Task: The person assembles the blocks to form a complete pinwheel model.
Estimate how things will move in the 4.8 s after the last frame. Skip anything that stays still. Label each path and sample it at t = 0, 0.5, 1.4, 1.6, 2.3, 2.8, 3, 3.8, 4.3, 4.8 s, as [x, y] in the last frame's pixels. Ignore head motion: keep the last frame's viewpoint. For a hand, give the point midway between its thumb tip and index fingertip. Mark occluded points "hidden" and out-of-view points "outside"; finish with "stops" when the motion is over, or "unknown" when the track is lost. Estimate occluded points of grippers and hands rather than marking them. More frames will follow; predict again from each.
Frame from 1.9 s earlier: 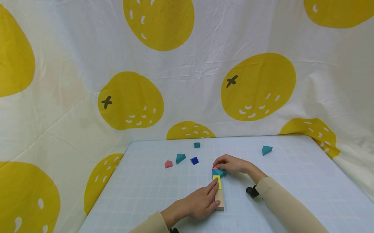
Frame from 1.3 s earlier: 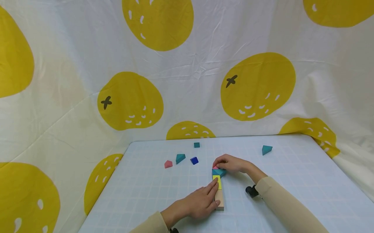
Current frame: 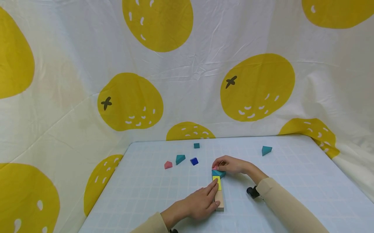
teal triangular block: [266, 151] [266, 151] [266, 151] [266, 151] [266, 151] [266, 151] [266, 150] [261, 155] stops
right hand: [214, 170] [215, 170] [215, 170] [219, 166] [254, 154] [266, 152] [266, 152] [266, 159] [261, 159] [258, 158]

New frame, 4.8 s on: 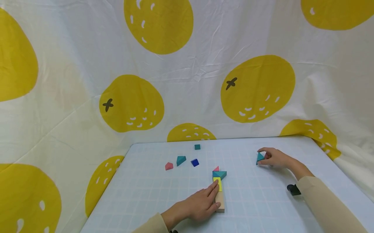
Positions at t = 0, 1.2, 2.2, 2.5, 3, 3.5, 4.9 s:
teal triangular block: [260, 158] [246, 158] [224, 159] [220, 159] [217, 158] [216, 161] [214, 164]
right hand: [259, 159] [244, 159] [222, 160] [219, 160] [215, 159] [212, 163] [212, 165]

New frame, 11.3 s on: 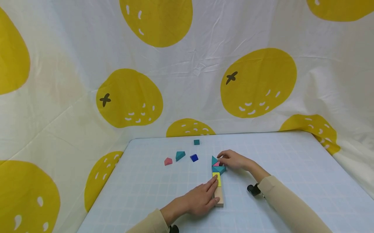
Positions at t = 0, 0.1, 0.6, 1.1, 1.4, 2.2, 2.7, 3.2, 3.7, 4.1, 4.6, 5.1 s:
right hand: [218, 161] [218, 161] [215, 160] [214, 158] [217, 157] [217, 189] [215, 193] stops

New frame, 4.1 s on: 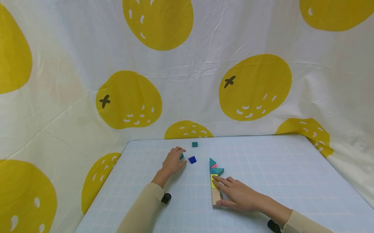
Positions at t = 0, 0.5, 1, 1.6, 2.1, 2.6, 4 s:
dark blue block: [192, 160] [192, 160] [193, 160] [192, 161] [193, 165] [194, 168] [204, 167]
left hand: [185, 158] [191, 160] [192, 161] [193, 162] [193, 166] [193, 170] [202, 168]

